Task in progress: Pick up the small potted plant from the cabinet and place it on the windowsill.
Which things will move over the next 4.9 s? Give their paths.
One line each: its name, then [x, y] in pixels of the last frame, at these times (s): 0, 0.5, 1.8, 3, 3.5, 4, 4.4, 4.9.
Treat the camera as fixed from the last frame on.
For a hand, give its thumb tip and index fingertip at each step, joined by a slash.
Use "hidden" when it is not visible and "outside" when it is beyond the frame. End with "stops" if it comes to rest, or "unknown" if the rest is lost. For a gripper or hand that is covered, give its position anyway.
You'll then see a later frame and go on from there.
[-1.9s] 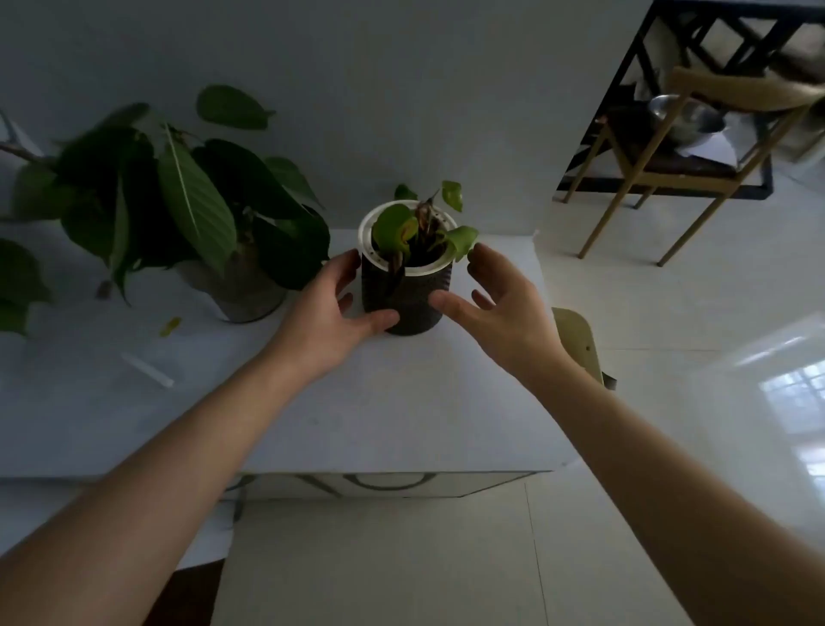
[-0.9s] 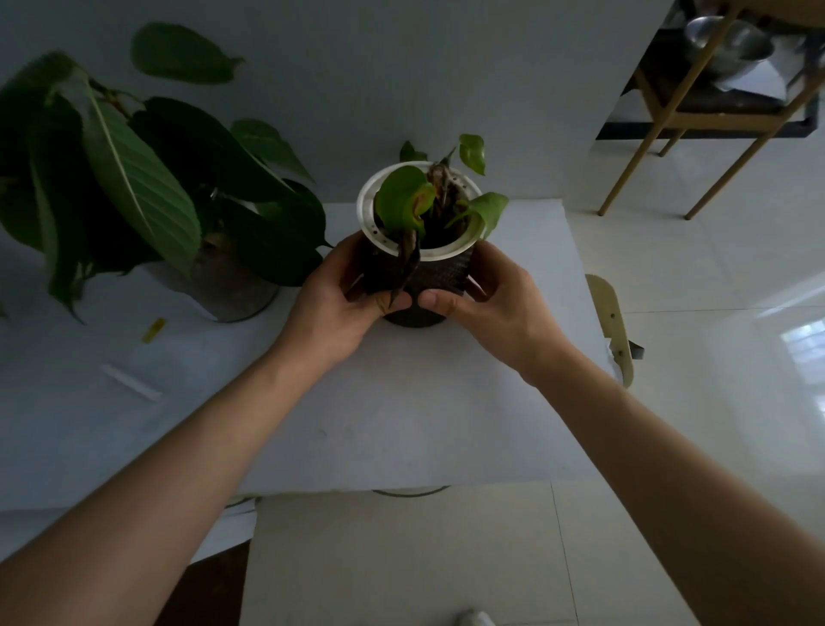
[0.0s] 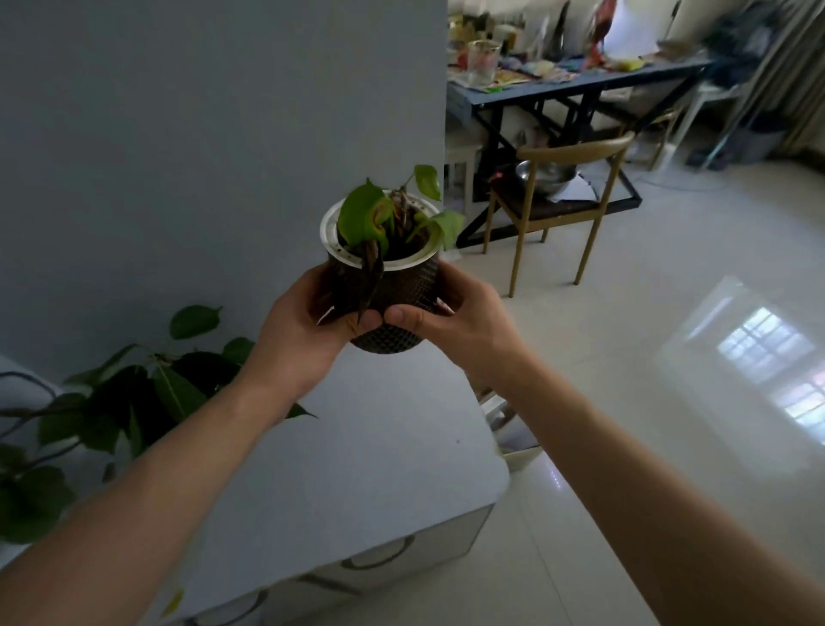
small plant in dark textured pot: [383, 271] [416, 129] hidden hidden hidden hidden hidden hidden
left hand: [380, 316]/[361, 272] [406, 170]/[381, 130] unknown
right hand: [388, 310]/[409, 260] [424, 163]/[447, 136] unknown

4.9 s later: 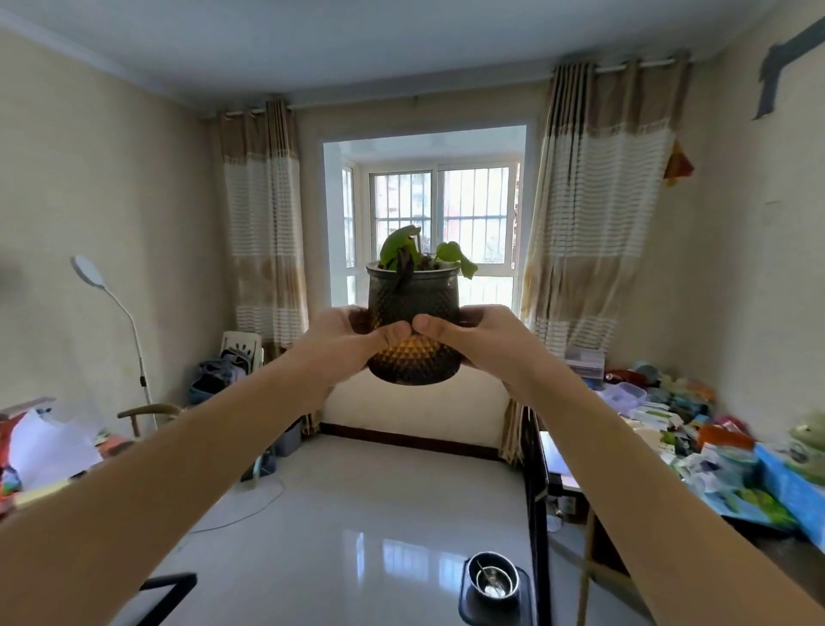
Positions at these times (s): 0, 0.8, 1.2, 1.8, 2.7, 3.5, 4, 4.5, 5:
small plant in dark textured pot: [414, 312] [397, 288] [388, 281] [391, 272] [409, 268] [414, 266] [423, 265] stops
left hand: [409, 329]/[397, 327] [392, 294]/[388, 296] [384, 286]/[381, 287] [388, 276]/[386, 276] [407, 270]/[405, 272] [411, 269]/[411, 268] [422, 268]/[421, 267] stops
right hand: [415, 321]/[430, 330] [401, 300]/[410, 296] [390, 290]/[397, 288] [393, 276]/[399, 278] [409, 271]/[412, 273] [413, 268]/[415, 269] [423, 266]/[425, 268] stops

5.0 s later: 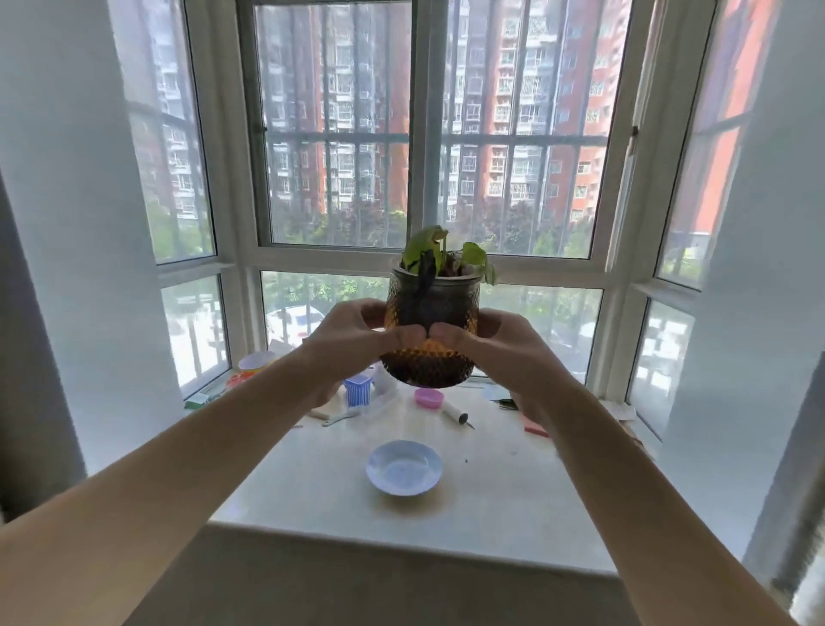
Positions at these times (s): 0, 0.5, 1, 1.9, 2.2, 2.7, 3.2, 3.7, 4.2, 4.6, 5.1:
small plant in dark textured pot: [432, 316] [434, 295] [411, 296] [413, 357] [413, 394] [407, 432] [405, 447] [404, 453] [405, 454] [400, 449] [400, 449]
left hand: [424, 335]/[414, 319] [427, 310]/[422, 298] [407, 308]/[405, 299] [409, 368]/[406, 355] [407, 408]/[402, 390] [402, 446]/[396, 427] [400, 463]/[394, 445] [399, 469]/[397, 454] [403, 471]/[396, 453] [399, 443]/[383, 418] [399, 380]/[383, 359]
right hand: [434, 327]/[438, 325] [435, 306]/[436, 303] [410, 303]/[414, 301] [414, 367]/[417, 356] [413, 406]/[418, 392] [408, 444]/[412, 429] [406, 459]/[412, 443] [406, 466]/[410, 451] [403, 469]/[411, 451] [406, 442]/[414, 429] [406, 378]/[428, 365]

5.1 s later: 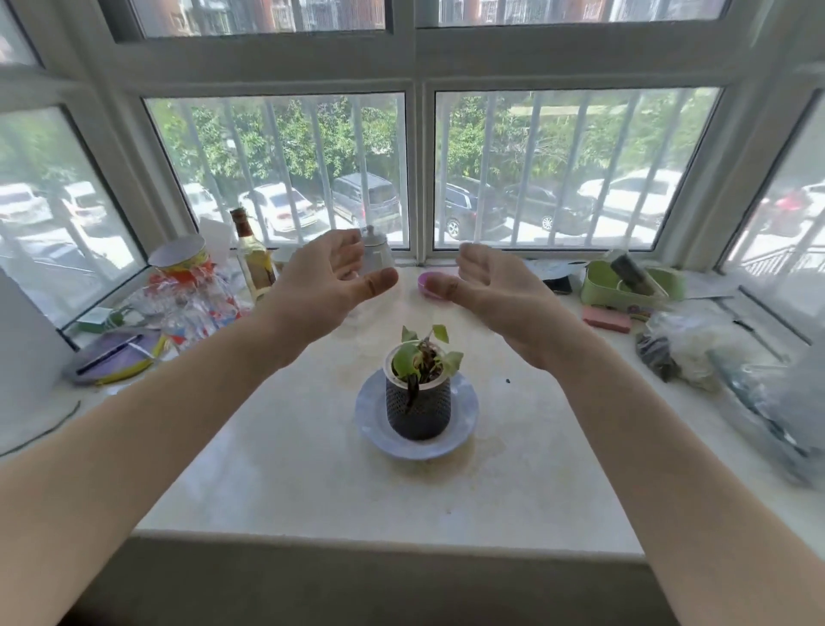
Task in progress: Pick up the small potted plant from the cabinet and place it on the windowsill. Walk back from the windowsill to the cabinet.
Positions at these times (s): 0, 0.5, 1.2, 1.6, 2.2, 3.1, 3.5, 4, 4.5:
left hand: [402, 281]/[362, 234] [328, 144]/[292, 106] outside outside unknown
right hand: [417, 275]/[457, 241] [339, 135]/[397, 108] [36, 46]/[109, 37] outside unknown

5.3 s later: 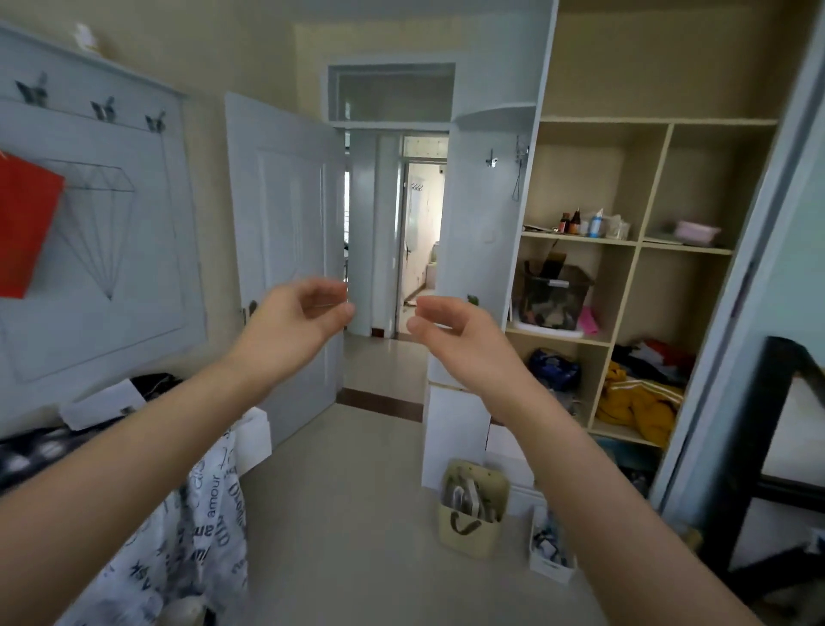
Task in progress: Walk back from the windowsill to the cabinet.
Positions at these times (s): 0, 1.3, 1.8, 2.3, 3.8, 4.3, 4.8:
left hand: [351, 304]/[348, 285] [381, 237]/[377, 231] [391, 235]/[390, 231] [392, 230]/[394, 228] [460, 232]/[463, 228] [466, 236]/[470, 232] [460, 236]/[468, 235]
right hand: [409, 317]/[415, 294] [395, 237]/[405, 234] [405, 231]/[410, 228] [410, 227]/[413, 226] [468, 227]/[475, 227] [473, 232]/[480, 231] [463, 237]/[474, 239]

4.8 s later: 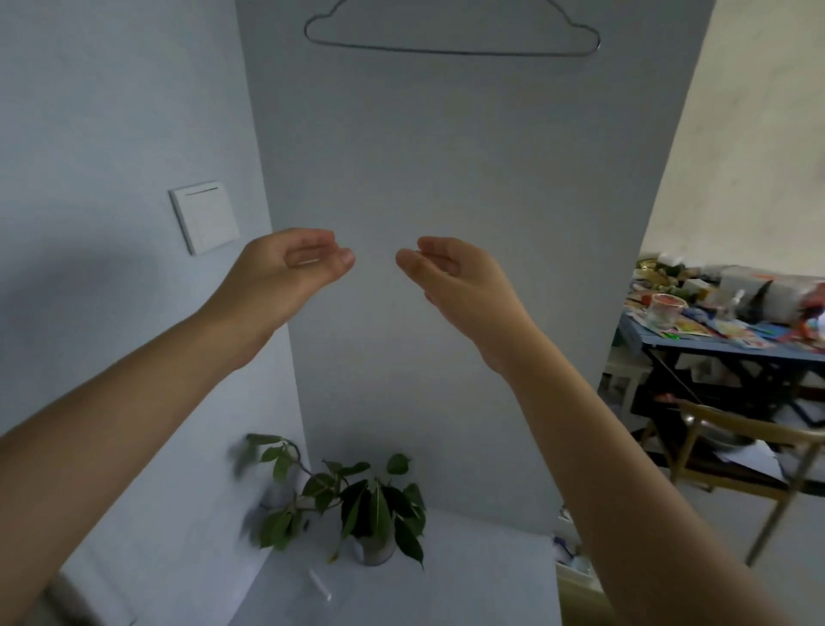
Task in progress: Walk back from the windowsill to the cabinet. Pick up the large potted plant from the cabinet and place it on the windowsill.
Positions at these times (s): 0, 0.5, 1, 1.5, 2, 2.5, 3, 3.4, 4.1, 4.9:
large leafy plant in clear jar: [374, 519] [374, 519] [374, 519] [374, 519] [374, 519] [371, 508] [378, 497] [394, 447] [437, 280] outside
left hand: [355, 255]/[342, 238] [336, 393]/[325, 355] [353, 485]/[339, 445] [354, 539]/[339, 493] [359, 549]/[342, 513] [374, 550]/[364, 511] [377, 532]/[370, 501] [386, 482]/[381, 451] [423, 334]/[418, 294] outside
right hand: [398, 252]/[417, 242] [348, 392]/[375, 362] [359, 476]/[378, 442] [371, 544]/[373, 538] [376, 556]/[392, 532] [372, 539]/[395, 503] [377, 530]/[393, 499] [390, 485]/[408, 455] [429, 333]/[459, 308] outside

